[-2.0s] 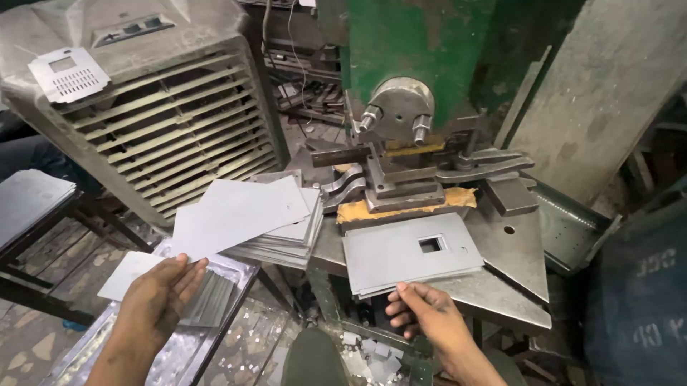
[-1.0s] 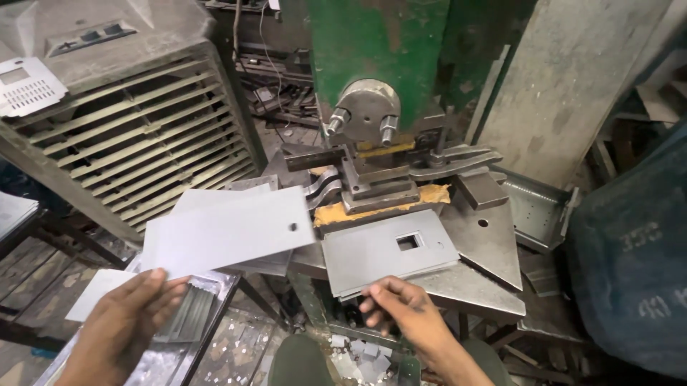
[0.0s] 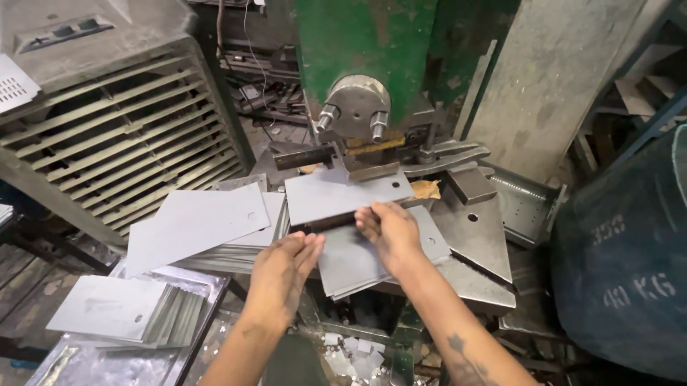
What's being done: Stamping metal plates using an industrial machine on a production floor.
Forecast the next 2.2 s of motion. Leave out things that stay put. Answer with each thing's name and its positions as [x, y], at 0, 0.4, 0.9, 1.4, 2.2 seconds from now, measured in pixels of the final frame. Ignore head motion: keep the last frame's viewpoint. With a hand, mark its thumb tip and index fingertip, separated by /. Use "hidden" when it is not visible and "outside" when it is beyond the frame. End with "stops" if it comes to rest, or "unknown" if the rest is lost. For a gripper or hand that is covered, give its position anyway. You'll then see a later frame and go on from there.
gray metal plate: [349, 193] [339, 175] stops
left hand: [297, 240]/[306, 234] [288, 199]/[268, 183] [304, 206]/[264, 175] [307, 204]/[265, 179] [305, 204]/[267, 181]
right hand: [377, 203]/[374, 205] [367, 186]/[366, 197] [368, 186]/[366, 199] [380, 187]/[379, 196] [387, 186]/[384, 196]

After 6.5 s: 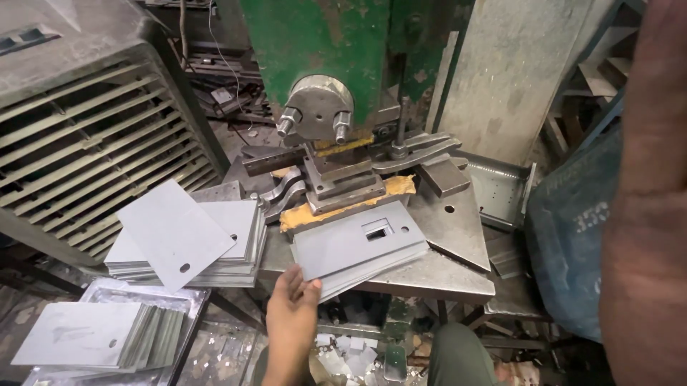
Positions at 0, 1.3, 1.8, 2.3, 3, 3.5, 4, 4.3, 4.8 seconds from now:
gray metal plate: [357, 240] [353, 261] [330, 228] [317, 249] [327, 254] [329, 253] [336, 252] [336, 252] [341, 253]
stack of gray plates with square cutouts: [360, 249] [360, 249] [360, 249] [327, 255] [340, 258] [340, 257] [346, 255] stops
left hand: [314, 283]/[297, 271] [321, 307]/[291, 287] [296, 276]/[267, 256] [267, 263]/[259, 250] [270, 262]/[271, 251] [280, 252]/[267, 239] [282, 251]/[271, 241] [288, 260]/[277, 244] [288, 265]/[275, 251]

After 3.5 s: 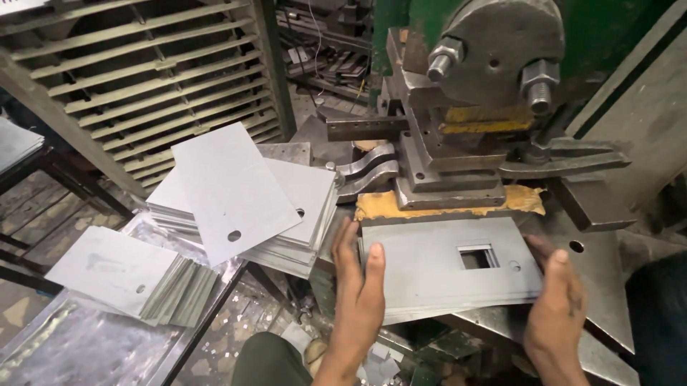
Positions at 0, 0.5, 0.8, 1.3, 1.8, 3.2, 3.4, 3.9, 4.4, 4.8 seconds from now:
gray metal plate: [449, 263] [455, 263] [458, 265] [467, 269] [474, 268] [472, 279] stops
gray metal plate: [234, 192] [234, 192] [234, 192] [234, 192] [234, 192] [247, 202] [247, 204] [346, 252] [425, 200] [429, 182]
stack of gray plates with square cutouts: [449, 268] [456, 268] [457, 270] [464, 272] [469, 271] [471, 287] stops
left hand: [377, 243]/[354, 220] [381, 241]/[356, 223] [385, 255]/[368, 229] [387, 263]/[371, 239] [424, 257]/[411, 238] [216, 251]/[233, 245] [214, 240]/[235, 243] [393, 291]/[406, 288] [348, 241]/[362, 234] [375, 204]/[345, 166]
right hand: [560, 252]/[530, 241] [568, 250]/[536, 240] [563, 252]/[535, 245] [587, 247]/[540, 247] [586, 246]/[538, 241] [566, 250]/[535, 244] [567, 257]/[552, 249] [414, 266]/[394, 275] [485, 206]/[477, 212] [474, 194]/[471, 196]

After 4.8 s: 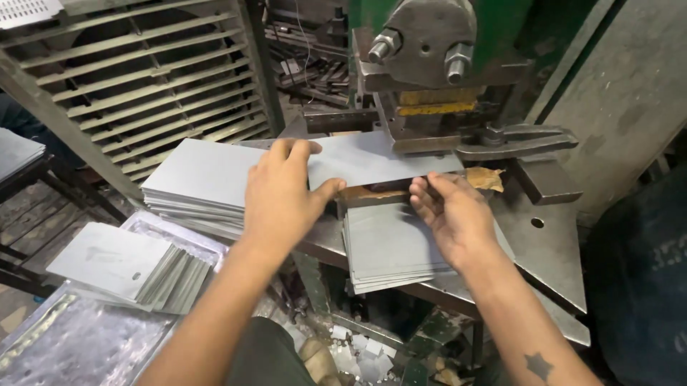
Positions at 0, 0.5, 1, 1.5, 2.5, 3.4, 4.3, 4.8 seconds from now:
gray metal plate: [384, 159] [390, 146] [391, 144] [390, 144] [392, 140] [428, 234] stops
gray metal plate: [217, 175] [217, 175] [217, 175] [217, 175] [217, 175] [217, 175] [296, 195] [388, 162]
left hand: [342, 183]/[315, 150] [339, 175]/[311, 149] [344, 175]/[308, 148] [342, 175]/[310, 161] [332, 143]/[312, 153] [225, 103]/[212, 106] [336, 156]/[309, 167] [356, 207]/[321, 167]
right hand: [436, 177]/[434, 180] [438, 165]/[436, 171] [440, 166]/[440, 177] [438, 165]/[440, 176] [424, 154]/[419, 163] [427, 255]/[416, 274] [377, 207]/[371, 213] [460, 177]/[454, 181]

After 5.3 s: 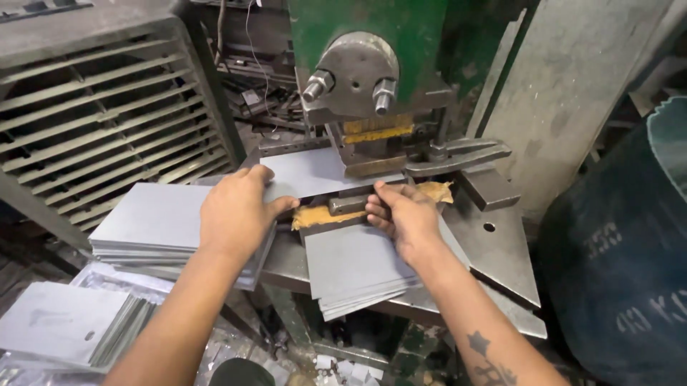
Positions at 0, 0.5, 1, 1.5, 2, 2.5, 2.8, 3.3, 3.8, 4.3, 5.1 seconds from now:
gray metal plate: [333, 172] [339, 169] [341, 167] [341, 166] [341, 167] [381, 236] [383, 248] [371, 255] stops
gray metal plate: [170, 217] [170, 217] [170, 217] [170, 217] [170, 217] [170, 217] [170, 217] [221, 214] [327, 203] [337, 185] [337, 169]
left hand: [298, 204]/[265, 182] [313, 198]/[267, 171] [313, 199]/[268, 170] [314, 197]/[269, 166] [281, 154]/[258, 153] [257, 150]/[262, 176] [202, 143]/[226, 152] [234, 186]/[184, 179] [270, 189]/[237, 180] [304, 222]/[256, 180] [301, 213]/[261, 168]
right hand: [381, 182]/[382, 189] [391, 178]/[390, 187] [392, 179]/[392, 189] [391, 178]/[391, 189] [392, 172]/[385, 187] [415, 246]/[411, 248] [410, 259]/[405, 286] [324, 279]/[317, 288] [403, 211]/[400, 215] [386, 202]/[386, 204] [377, 183]/[377, 190]

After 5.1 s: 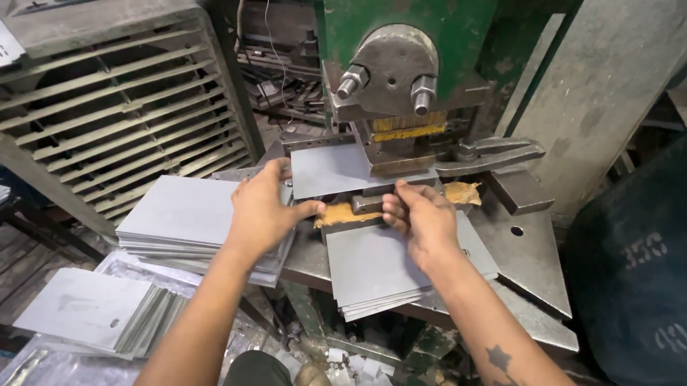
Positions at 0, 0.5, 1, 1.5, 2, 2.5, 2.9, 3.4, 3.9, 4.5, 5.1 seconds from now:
gray metal plate: [363, 168] [365, 167] [364, 165] [364, 166] [365, 165] [365, 158] [374, 187] [406, 253] [398, 256] stops
gray metal plate: [196, 210] [196, 210] [196, 210] [196, 210] [196, 210] [196, 210] [196, 210] [196, 210] [195, 212] [355, 203] [359, 170]
left hand: [324, 212]/[285, 164] [326, 202]/[277, 167] [327, 200]/[287, 166] [326, 199]/[286, 165] [327, 198]/[287, 163] [325, 186]/[281, 153] [297, 158]/[292, 167] [290, 158]/[287, 169] [200, 170]/[169, 169] [331, 209]/[275, 173] [322, 202]/[285, 165]
right hand: [402, 183]/[402, 190] [405, 181]/[408, 192] [405, 181]/[406, 192] [405, 182]/[407, 192] [406, 181]/[408, 191] [409, 178]/[408, 190] [405, 191]/[405, 197] [437, 270]/[432, 292] [382, 286]/[373, 298] [411, 219]/[407, 226] [403, 183]/[405, 187]

